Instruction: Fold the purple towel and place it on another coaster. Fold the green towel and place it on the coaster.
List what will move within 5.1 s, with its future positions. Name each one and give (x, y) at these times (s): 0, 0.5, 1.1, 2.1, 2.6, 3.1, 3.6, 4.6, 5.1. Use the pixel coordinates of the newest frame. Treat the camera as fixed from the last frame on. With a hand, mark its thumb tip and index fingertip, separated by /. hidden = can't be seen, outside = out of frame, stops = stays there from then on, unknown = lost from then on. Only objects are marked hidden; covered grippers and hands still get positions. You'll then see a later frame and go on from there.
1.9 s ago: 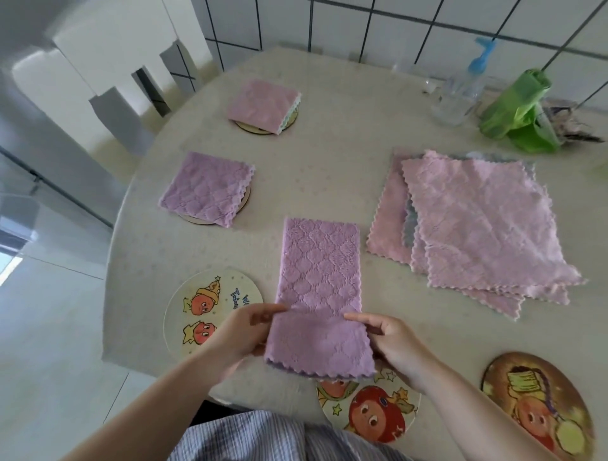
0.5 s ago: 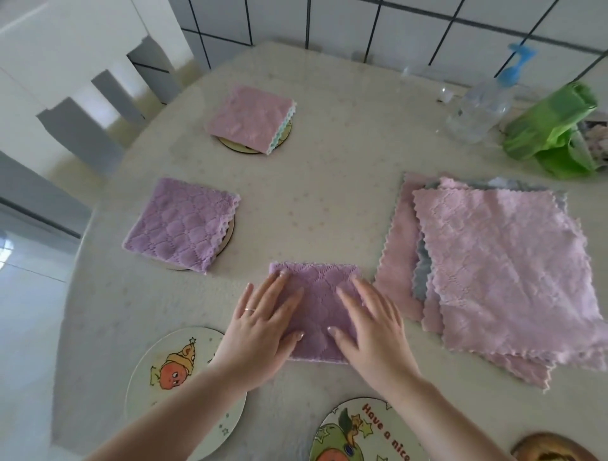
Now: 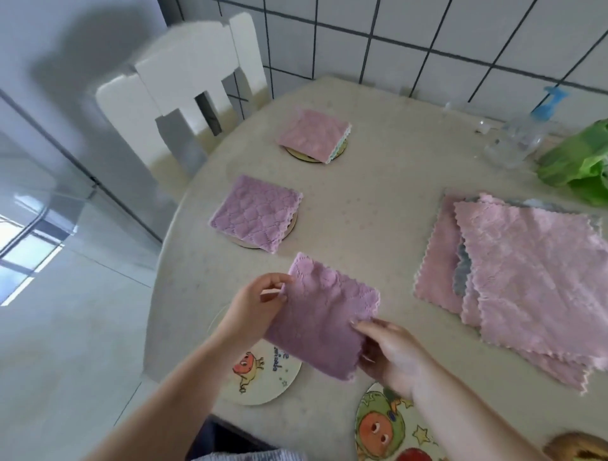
purple quilted towel: (323, 316) (258, 348) (264, 345) stops
green towel with pink reverse: (541, 278) (541, 278) (541, 278) (541, 278) (538, 275) (541, 271) (574, 232) outside outside
left hand: (283, 294)/(297, 283) (216, 328)/(229, 316) (254, 364)/(254, 313) (519, 351)/(523, 343) (511, 332)/(514, 329) (527, 350)/(530, 338) (589, 197)/(592, 195) outside outside
right hand: (346, 327)/(348, 326) (277, 356)/(299, 349) (258, 386)/(284, 332) outside/(600, 368) (603, 347)/(603, 342) outside outside outside outside

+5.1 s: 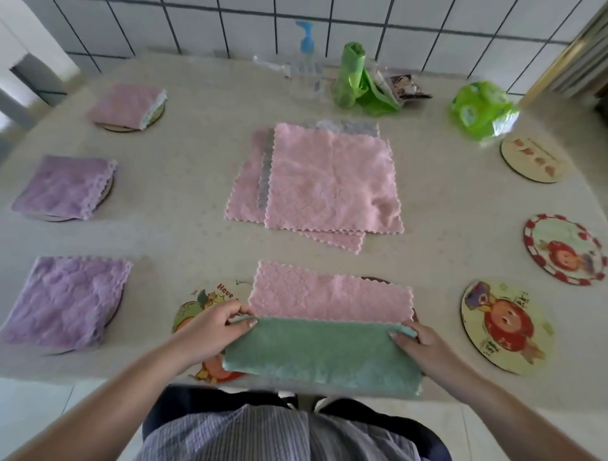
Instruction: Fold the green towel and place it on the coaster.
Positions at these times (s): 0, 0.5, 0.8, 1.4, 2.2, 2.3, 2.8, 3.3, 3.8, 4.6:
green towel with pink reverse: (325, 333) (329, 318) (329, 318) (332, 312) (331, 315) (338, 307) (384, 308) (386, 325) (372, 287) (358, 285)
left hand: (259, 318)/(261, 322) (264, 270)/(258, 250) (265, 266)/(255, 248) (322, 328)/(321, 298) (323, 342)/(310, 326) (330, 337)/(313, 326) (369, 310)/(371, 286) (374, 385)/(381, 349) (370, 331)/(375, 313) (342, 297)/(325, 271)
right hand: (389, 331)/(386, 334) (394, 288)/(394, 292) (396, 284)/(398, 285) (357, 342)/(363, 312) (335, 278)/(337, 274) (343, 272)/(345, 270) (427, 307)/(403, 271) (443, 329)/(421, 328) (421, 289)/(433, 299) (391, 268)/(402, 276)

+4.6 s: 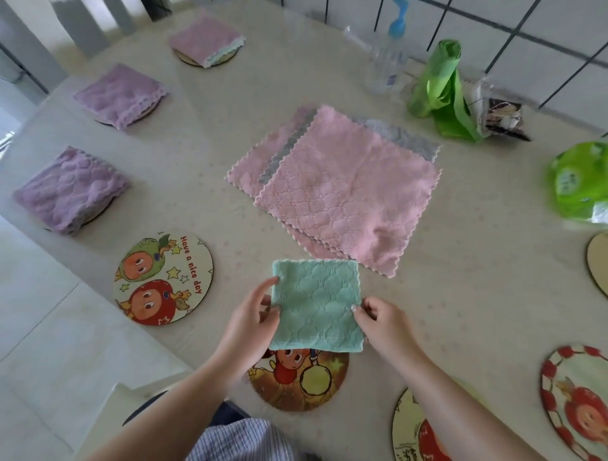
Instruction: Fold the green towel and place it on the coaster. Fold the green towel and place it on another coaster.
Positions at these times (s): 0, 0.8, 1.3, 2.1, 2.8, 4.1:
green towel with pink reverse: (316, 305) (315, 308) (285, 298) (161, 278) (150, 284) (161, 280)
left hand: (280, 308)/(280, 274) (284, 308)/(266, 271) (246, 290)/(258, 267) (127, 266)/(151, 250) (164, 255)/(183, 243) (277, 187)/(289, 188)
right hand: (353, 308)/(361, 322) (348, 310)/(361, 277) (314, 304)/(314, 287) (183, 300)/(191, 269) (178, 276)/(203, 254) (381, 245)/(377, 235)

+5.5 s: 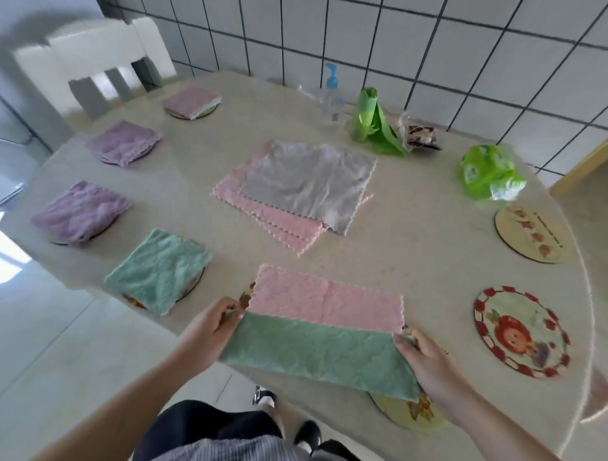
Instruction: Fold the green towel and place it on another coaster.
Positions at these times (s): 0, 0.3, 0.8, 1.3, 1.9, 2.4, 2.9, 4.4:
green towel with pink reverse: (325, 328) (325, 315) (323, 313) (323, 307) (317, 313) (321, 308) (347, 337) (356, 296)
left hand: (241, 311)/(243, 317) (260, 276)/(264, 265) (268, 264)/(263, 248) (311, 323)/(316, 303) (315, 357)/(321, 351) (303, 333)/(308, 331) (317, 323)/(324, 288) (322, 293)/(322, 304)
right hand: (391, 334)/(388, 347) (390, 302)/(392, 311) (391, 291)/(392, 300) (327, 331)/(337, 303) (329, 279)/(327, 270) (341, 278)/(345, 278) (368, 324)/(367, 286) (384, 312)/(380, 324)

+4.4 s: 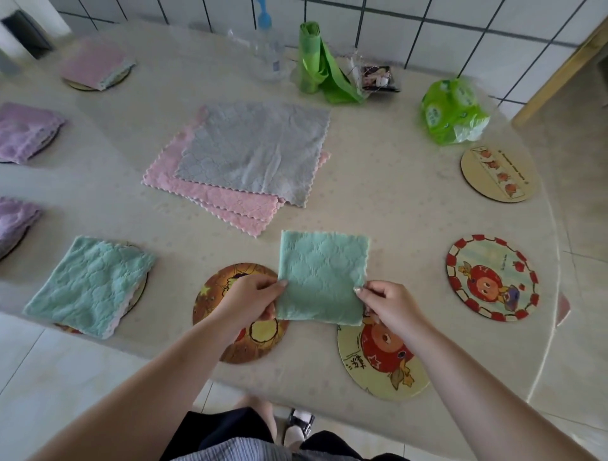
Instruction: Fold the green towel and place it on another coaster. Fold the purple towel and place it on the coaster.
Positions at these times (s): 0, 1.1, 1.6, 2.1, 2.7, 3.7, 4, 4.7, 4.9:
green towel with pink reverse: (323, 277) (321, 278) (320, 281) (294, 272) (241, 310) (243, 301) stops
purple towel with gray reverse: (257, 150) (257, 150) (257, 150) (257, 150) (257, 150) (257, 150) (257, 148) (290, 80) (325, 94)
left hand: (285, 280)/(288, 291) (316, 283)/(309, 249) (286, 274)/(274, 242) (256, 272)/(267, 255) (200, 314)/(213, 295) (192, 195)/(204, 190) (187, 187)/(196, 183) (184, 26)/(182, 25) outside
right hand: (355, 288)/(353, 301) (329, 280)/(342, 246) (353, 281)/(364, 255) (318, 287)/(320, 268) (259, 333)/(265, 301) (277, 214)/(278, 201) (293, 207)/(292, 195) (367, 33)/(373, 45) (431, 8)/(435, 14)

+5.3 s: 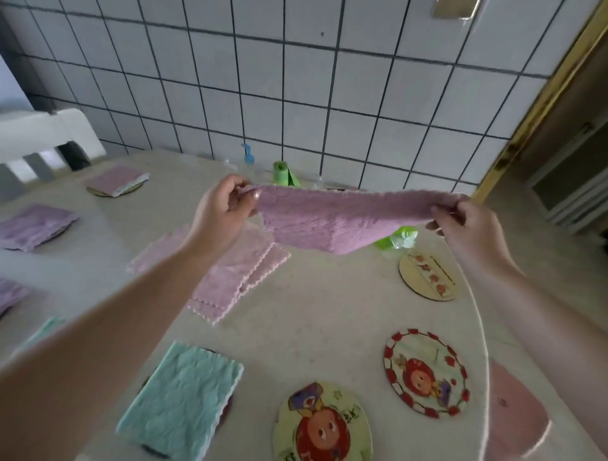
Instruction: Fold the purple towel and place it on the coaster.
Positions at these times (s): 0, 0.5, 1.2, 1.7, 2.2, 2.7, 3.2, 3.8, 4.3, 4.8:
purple towel with gray reverse: (342, 217) (349, 384) (347, 371) (348, 368) (347, 368) (344, 371) (347, 367) (324, 413) (326, 427) (327, 427)
left hand: (260, 194)/(259, 193) (275, 388)/(276, 387) (285, 332)/(279, 316) (310, 349)/(315, 327) (337, 386)/(333, 354) (348, 398)/(350, 400) (314, 371)/(320, 369) (300, 414)/(300, 377) (287, 457)/(305, 446) outside
right hand: (433, 205)/(426, 206) (433, 400)/(426, 405) (410, 341)/(415, 354) (382, 351)/(381, 326) (363, 378)/(367, 350) (343, 331)/(343, 329) (363, 319)/(366, 321) (350, 412)/(347, 371) (365, 451)/(348, 444) outside/(351, 453)

